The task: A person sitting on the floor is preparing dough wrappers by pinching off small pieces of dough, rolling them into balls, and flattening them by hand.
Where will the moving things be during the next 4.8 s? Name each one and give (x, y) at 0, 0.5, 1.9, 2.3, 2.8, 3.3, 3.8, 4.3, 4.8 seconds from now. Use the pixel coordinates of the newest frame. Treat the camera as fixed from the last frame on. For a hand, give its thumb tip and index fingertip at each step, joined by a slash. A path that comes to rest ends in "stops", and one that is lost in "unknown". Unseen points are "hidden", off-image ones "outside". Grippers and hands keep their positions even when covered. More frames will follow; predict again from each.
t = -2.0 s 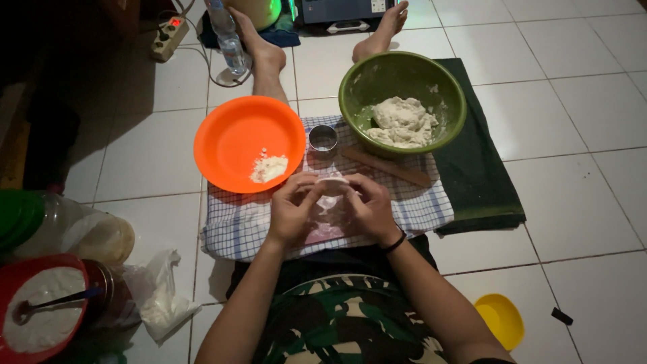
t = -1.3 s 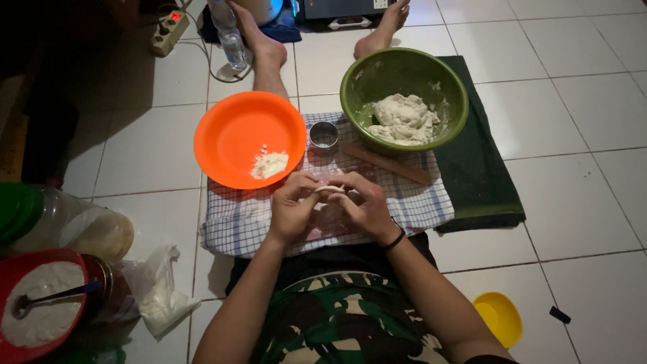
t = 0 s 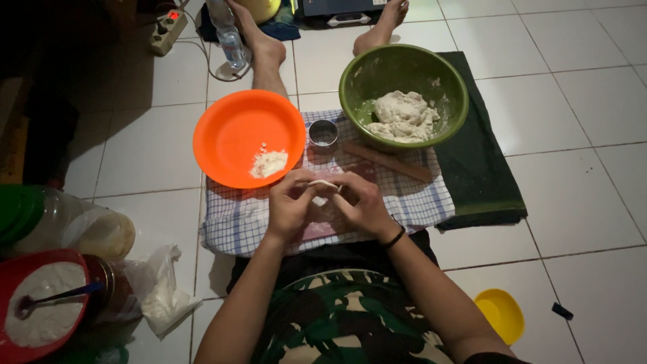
left hand: (324, 185)/(318, 179) (324, 182)/(319, 172) (327, 188)/(328, 184) (332, 188)/(331, 182) (331, 190)/(325, 169) (320, 187)/(319, 185) (330, 190)/(326, 184) (323, 186)/(317, 186) (329, 191)/(326, 181)
right hand: (333, 195)/(325, 182) (337, 185)/(335, 177) (332, 191)/(330, 183) (340, 188)/(334, 185) (338, 188)/(335, 183) (328, 193)/(327, 172) (334, 186)/(331, 192) (321, 203)/(318, 182) (337, 181)/(333, 179)

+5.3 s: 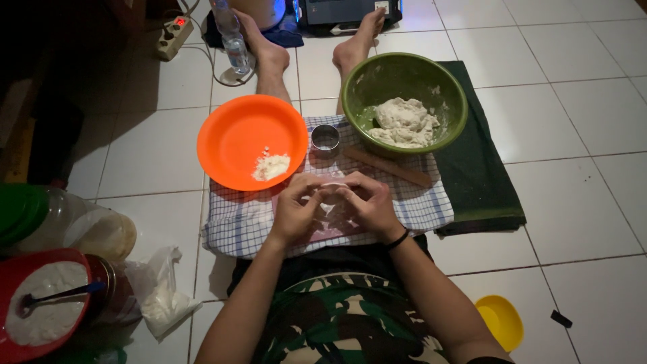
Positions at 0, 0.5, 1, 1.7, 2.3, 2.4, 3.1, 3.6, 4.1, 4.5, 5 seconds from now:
left hand: (325, 186)/(327, 181) (334, 195)/(329, 173) (321, 180)/(319, 173) (334, 194)/(327, 173) (338, 195)/(331, 178) (335, 196)/(328, 175) (323, 183)/(323, 184) (331, 190)/(331, 185) (323, 186)/(322, 188) (335, 196)/(331, 182) (328, 188)/(328, 186)

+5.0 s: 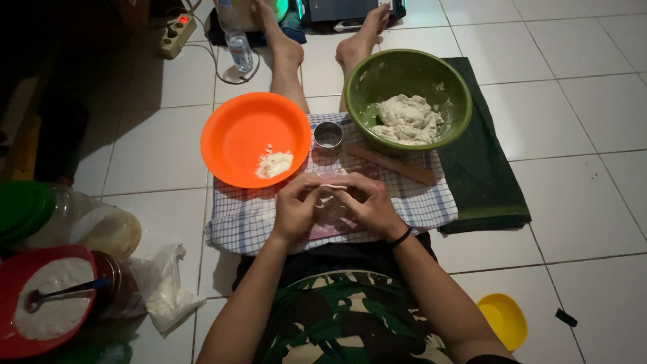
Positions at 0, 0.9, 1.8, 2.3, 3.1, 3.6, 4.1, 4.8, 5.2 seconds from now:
left hand: (330, 186)/(330, 184) (331, 185)/(331, 181) (333, 188)/(324, 167) (325, 185)/(321, 180) (325, 175)/(323, 172) (328, 183)/(328, 177) (335, 187)/(333, 182) (341, 195)/(334, 173) (326, 182)/(326, 177)
right hand: (332, 194)/(326, 185) (333, 195)/(328, 177) (347, 183)/(342, 178) (335, 193)/(329, 179) (340, 187)/(337, 174) (334, 195)/(334, 187) (337, 191)/(336, 181) (343, 187)/(341, 183) (336, 194)/(333, 182)

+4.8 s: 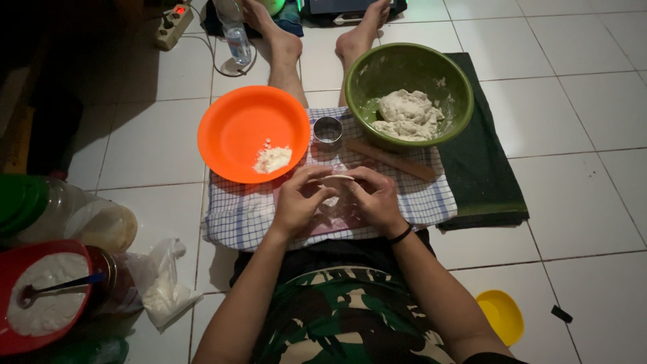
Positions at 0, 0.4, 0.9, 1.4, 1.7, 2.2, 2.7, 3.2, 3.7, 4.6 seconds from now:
small flat dough wrapper: (338, 181) (331, 182) (339, 182) (333, 176) (329, 181) (338, 178) (331, 181) (327, 180) (324, 149) (260, 160)
left hand: (341, 190)/(334, 168) (326, 176)/(325, 171) (337, 188)/(333, 171) (331, 179)/(330, 172) (324, 178)/(325, 174) (333, 184)/(333, 174) (329, 179)/(328, 173) (323, 176)/(322, 171) (310, 167)/(326, 167) (316, 185)/(317, 199)
right hand: (343, 182)/(341, 178) (336, 189)/(333, 177) (342, 182)/(339, 177) (341, 178)/(338, 168) (331, 187)/(330, 172) (347, 174)/(344, 169) (337, 185)/(336, 181) (334, 186)/(336, 160) (333, 148)/(329, 143) (261, 153)/(257, 150)

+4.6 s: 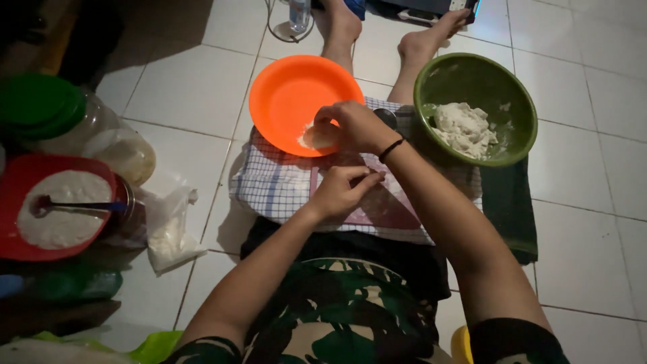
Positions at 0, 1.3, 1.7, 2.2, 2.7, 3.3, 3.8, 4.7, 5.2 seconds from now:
small flat dough wrapper: (320, 135) (331, 101) (326, 113) (321, 133) (338, 104) (400, 170) (387, 181) (388, 179) (394, 175)
left hand: (381, 177)/(376, 191) (323, 116)/(321, 101) (314, 117)/(317, 112) (317, 142)/(313, 134) (332, 105)/(332, 90) (389, 172)/(391, 161) (380, 174)/(380, 170) (388, 182)/(391, 177) (394, 186)/(392, 176)
right hand: (324, 128)/(320, 125) (335, 96)/(333, 77) (340, 106)/(338, 94) (330, 134)/(326, 132) (366, 98)/(362, 89) (409, 168)/(410, 167) (385, 195)/(397, 161) (392, 194)/(394, 175) (408, 181)/(404, 174)

